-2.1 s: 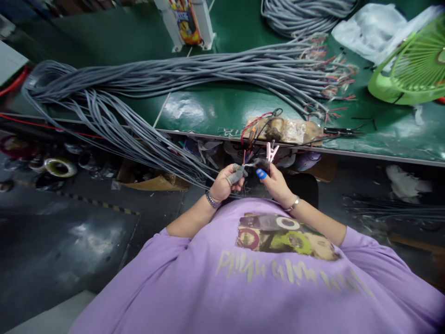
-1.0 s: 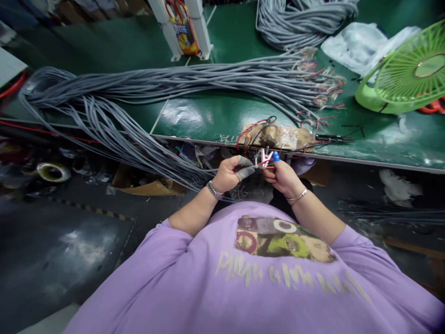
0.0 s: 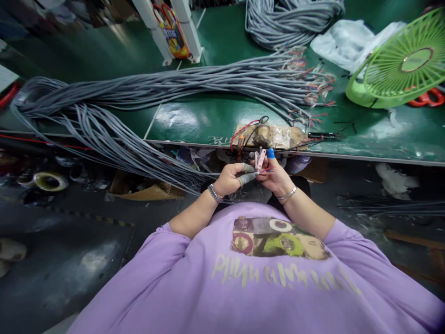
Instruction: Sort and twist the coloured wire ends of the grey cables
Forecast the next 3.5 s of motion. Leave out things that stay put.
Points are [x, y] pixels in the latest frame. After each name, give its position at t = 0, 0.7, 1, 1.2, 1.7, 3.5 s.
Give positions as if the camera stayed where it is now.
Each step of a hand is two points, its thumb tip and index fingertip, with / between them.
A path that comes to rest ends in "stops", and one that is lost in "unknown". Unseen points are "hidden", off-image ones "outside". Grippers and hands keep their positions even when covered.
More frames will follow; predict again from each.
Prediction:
single grey cable: [249, 174] [245, 191] [246, 195] [246, 197] [245, 176] [227, 142]
left hand: [257, 177]/[255, 174] [249, 195]/[247, 190] [252, 200]/[249, 196] [251, 202]/[250, 199] [249, 179]/[247, 174] [232, 143]/[234, 137]
right hand: [269, 143]/[258, 160] [262, 180]/[260, 194] [254, 195]/[258, 196] [252, 190]/[256, 192] [273, 148]/[266, 166] unknown

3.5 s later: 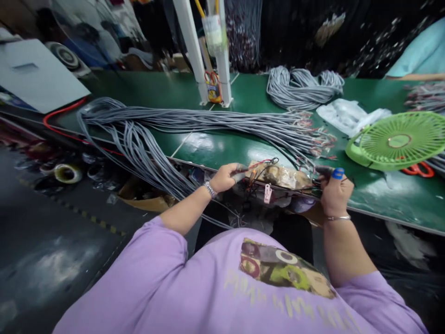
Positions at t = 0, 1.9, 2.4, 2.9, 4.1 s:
single grey cable: [240, 173] [243, 151] stops
small bunch of grey cables: hidden [244, 91] [264, 214] [211, 204] [210, 195]
left hand: [245, 174]/[248, 169] [259, 95]/[250, 96] [272, 228]/[278, 230] [241, 217]/[238, 226] [231, 200]/[242, 198]

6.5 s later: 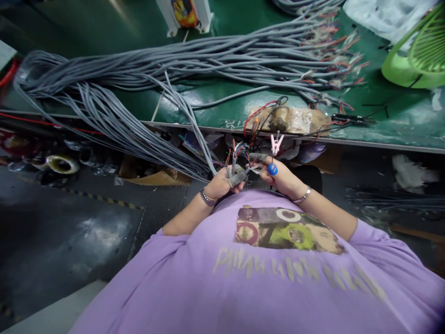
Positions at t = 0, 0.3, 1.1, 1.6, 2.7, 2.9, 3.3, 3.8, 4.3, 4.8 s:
left hand: [248, 173]/[242, 181] [246, 173]/[241, 180] [240, 175]/[237, 181] [246, 173]/[244, 179] [254, 180]/[246, 179] [255, 186]/[246, 180] [249, 184]/[241, 185] [255, 185]/[244, 181] [236, 177]/[237, 176] [241, 178]/[240, 177]
right hand: [265, 165]/[251, 161] [250, 170]/[254, 171] [253, 173]/[248, 172] [258, 176]/[259, 163] [273, 173]/[275, 184] [269, 180]/[267, 182] [287, 160]/[299, 166] [265, 176]/[266, 177] [278, 172]/[278, 173] [259, 172]/[258, 175]

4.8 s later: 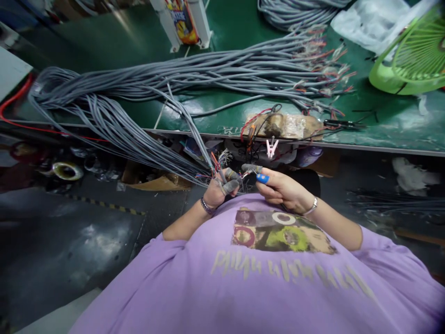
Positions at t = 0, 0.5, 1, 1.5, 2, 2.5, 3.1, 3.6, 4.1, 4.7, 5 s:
small bunch of grey cables: [211, 168] [211, 168] [214, 169] [220, 163] [222, 164] [222, 166] [221, 164] [223, 164] [221, 166] [218, 169] [217, 170]
left hand: [238, 181]/[238, 181] [237, 180]/[237, 182] [249, 187]/[250, 184] [265, 161]/[262, 160] [271, 166]/[264, 163] [265, 176]/[260, 175] [265, 169]/[261, 166] [268, 167]/[263, 163] [265, 173]/[260, 171] [260, 185]/[255, 183] [260, 181]/[258, 178]
right hand: [255, 175]/[254, 178] [250, 180]/[243, 177] [278, 153]/[281, 166] [279, 134]/[270, 153] [275, 130]/[271, 149] [286, 136]/[279, 158] [276, 136]/[270, 150] [279, 129]/[269, 150] [286, 135]/[270, 154] [257, 181]/[259, 174] [256, 177]/[256, 174]

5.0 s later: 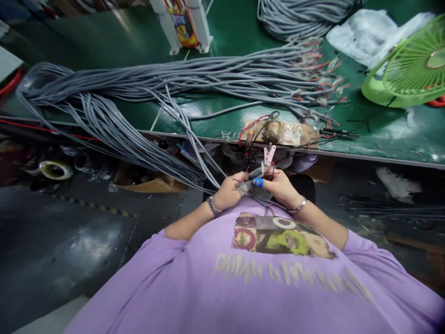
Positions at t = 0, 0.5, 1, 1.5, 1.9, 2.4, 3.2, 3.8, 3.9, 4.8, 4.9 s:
left hand: [257, 187]/[256, 183] [253, 185]/[244, 187] [245, 186]/[240, 187] [253, 200]/[252, 197] [252, 193]/[251, 191] [255, 205]/[252, 202] [255, 196]/[254, 193] [253, 192]/[252, 189] [253, 189]/[251, 187] [248, 200]/[244, 199] [249, 202]/[248, 201]
right hand: [253, 183]/[253, 180] [254, 179]/[252, 181] [253, 182]/[253, 181] [251, 179]/[258, 181] [272, 170]/[269, 178] [254, 187]/[256, 183] [261, 185]/[264, 173] [265, 185]/[270, 175] [264, 187]/[267, 176] [256, 198]/[254, 198] [257, 197]/[261, 202]

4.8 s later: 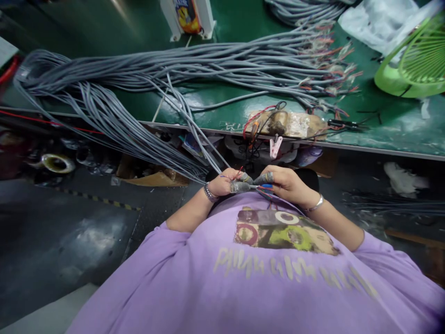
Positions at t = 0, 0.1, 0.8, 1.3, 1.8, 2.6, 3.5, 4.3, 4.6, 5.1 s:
small bunch of grey cables: [217, 164] [217, 165] [220, 158] [223, 159] [222, 159] [223, 159] [223, 163] [221, 168] [218, 165] [210, 155]
left hand: [253, 191]/[248, 192] [254, 194]/[253, 194] [265, 160]/[263, 160] [271, 162]/[264, 164] [268, 171]/[264, 173] [269, 162]/[265, 163] [265, 179]/[263, 179] [260, 173]/[256, 152] [254, 181]/[256, 168] [229, 158]/[233, 165]
right hand: [261, 190]/[259, 190] [263, 189]/[266, 194] [283, 133]/[274, 150] [284, 130]/[275, 148] [289, 132]/[279, 153] [284, 128]/[271, 149] [288, 133]/[271, 152] [244, 174]/[249, 169] [258, 169]/[259, 174] [267, 174]/[266, 178]

